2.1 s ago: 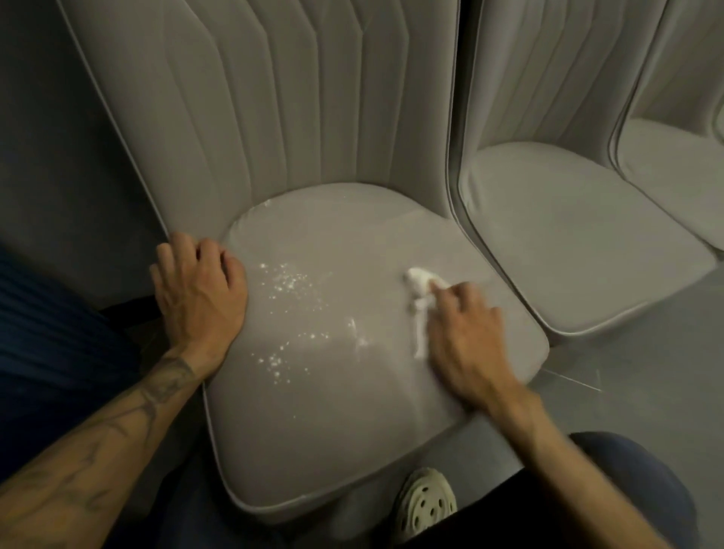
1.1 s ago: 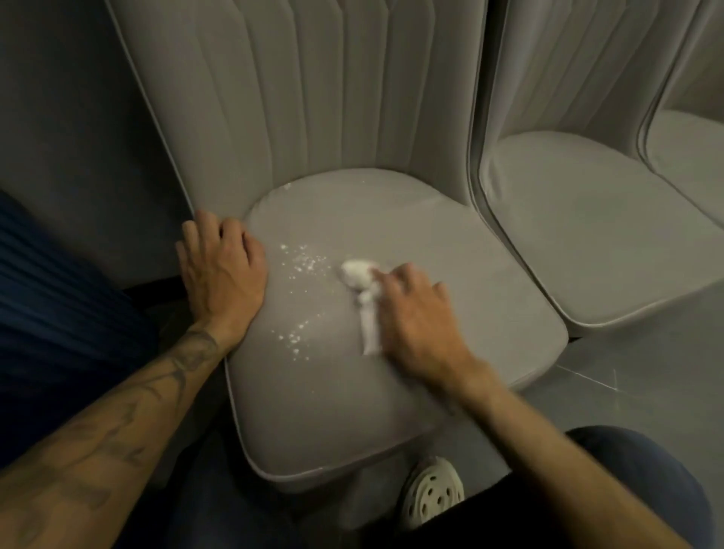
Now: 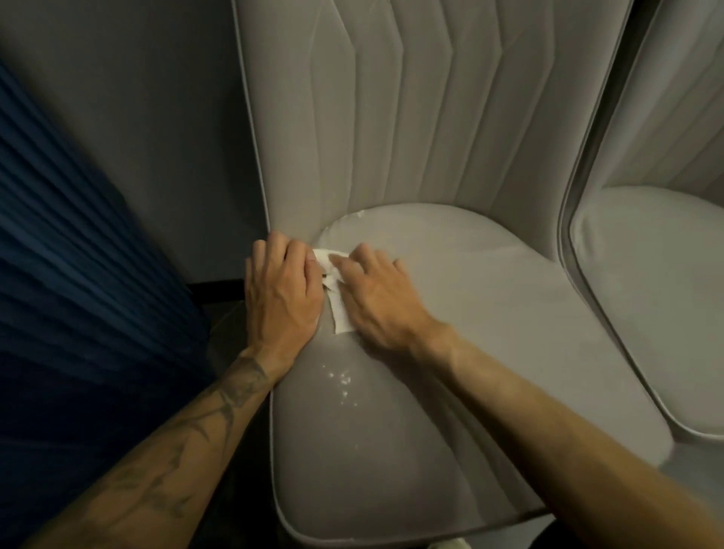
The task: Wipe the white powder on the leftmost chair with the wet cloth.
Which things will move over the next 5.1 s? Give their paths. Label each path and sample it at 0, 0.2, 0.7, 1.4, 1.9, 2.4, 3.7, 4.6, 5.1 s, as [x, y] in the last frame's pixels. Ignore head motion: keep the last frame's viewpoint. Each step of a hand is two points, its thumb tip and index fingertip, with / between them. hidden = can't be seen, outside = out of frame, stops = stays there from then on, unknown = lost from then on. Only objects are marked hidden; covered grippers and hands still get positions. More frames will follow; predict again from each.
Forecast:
white wet cloth: [334, 281] [395, 224] [344, 233] [319, 279] [318, 335] [325, 329] [313, 525] [309, 515] [343, 308]
left hand: [305, 256]/[302, 271] [301, 254]/[301, 271] [301, 257]/[302, 272] [291, 255]/[293, 272] [274, 286]/[278, 281] [275, 289]/[280, 283] [275, 290]/[279, 283] [273, 290]/[280, 284] [282, 288]/[280, 266]
right hand: [344, 282]/[336, 257] [409, 223]/[410, 208] [357, 235]/[352, 220] [327, 281]/[319, 262] [324, 333]/[310, 315] [333, 316]/[314, 297] [339, 529]/[311, 475] [329, 536]/[319, 473] [353, 310]/[356, 285]

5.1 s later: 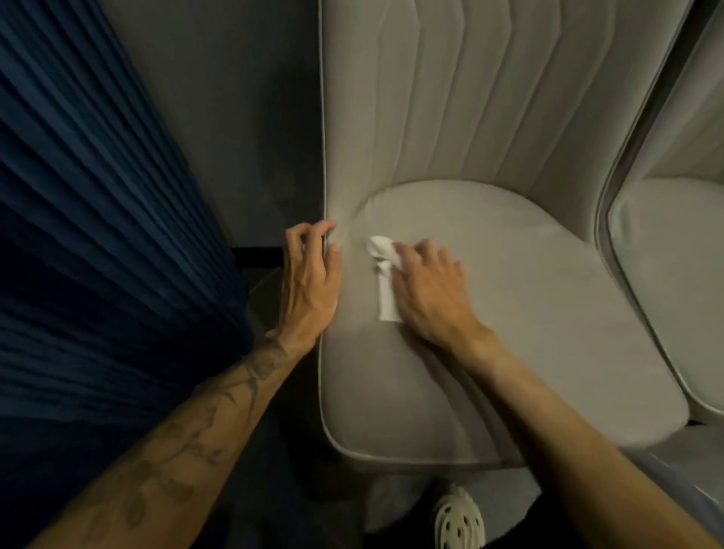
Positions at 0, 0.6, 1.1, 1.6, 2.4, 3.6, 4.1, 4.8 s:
white wet cloth: [386, 267] [376, 180] outside outside outside outside outside [510, 33]
left hand: [332, 245]/[332, 226] [345, 225]/[336, 209] outside outside outside outside outside outside
right hand: [395, 269]/[398, 248] [377, 176]/[381, 181] outside outside outside outside outside [516, 40]/[531, 13]

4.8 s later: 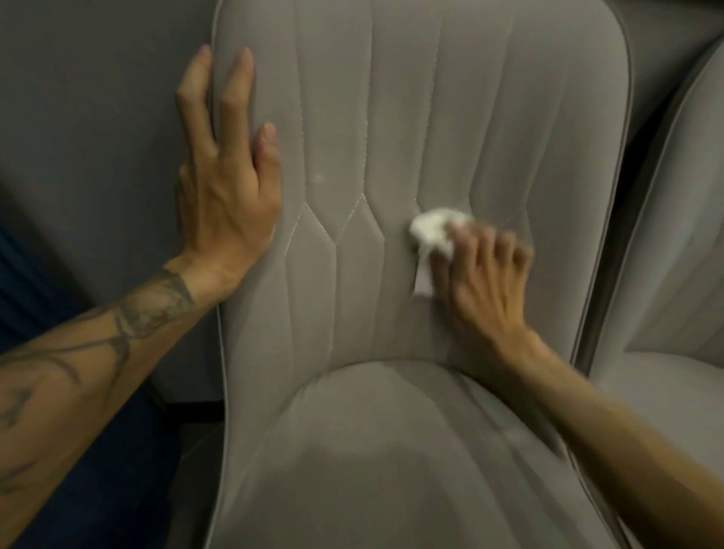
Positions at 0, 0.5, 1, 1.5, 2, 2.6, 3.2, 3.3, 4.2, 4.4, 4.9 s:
white wet cloth: [433, 240] [474, 104] [429, 63] [329, 134] [365, 44] [296, 246] [378, 201] [288, 268] [314, 289] [363, 281] [241, 174]
left hand: [260, 123]/[235, 55] [259, 123]/[234, 53] [251, 119]/[232, 55] [254, 117]/[237, 56] [253, 159]/[233, 93] [243, 281]/[223, 236] [244, 284]/[224, 238] [242, 284]/[222, 241] [238, 285]/[217, 247] [240, 285]/[219, 247] [244, 325]/[214, 272]
right hand: [440, 248]/[452, 224] [477, 119]/[504, 100] [428, 94]/[464, 69] [339, 146]/[354, 125] [372, 58]/[401, 57] [308, 252]/[317, 224] [373, 219]/[394, 203] [287, 276]/[302, 254] [320, 298]/[332, 277] [360, 294]/[379, 280] [251, 195]/[271, 172]

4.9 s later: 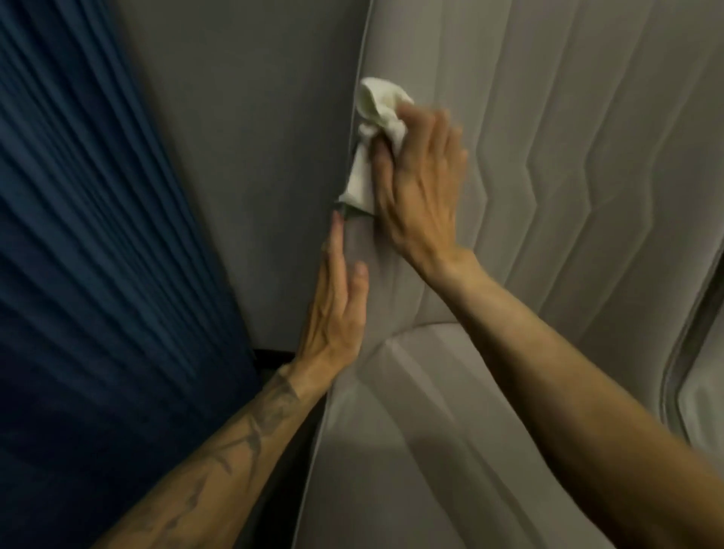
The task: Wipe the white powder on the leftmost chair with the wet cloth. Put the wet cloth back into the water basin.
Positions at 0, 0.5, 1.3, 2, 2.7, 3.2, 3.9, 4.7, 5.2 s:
white wet cloth: [376, 127] [339, 184] [343, 429] outside hidden hidden hidden hidden hidden
left hand: [361, 261]/[340, 214] [337, 361]/[330, 315] [310, 440]/[313, 400] outside/[321, 545] unknown
right hand: [384, 145]/[399, 126] [354, 195]/[370, 179] [358, 431]/[367, 420] outside unknown

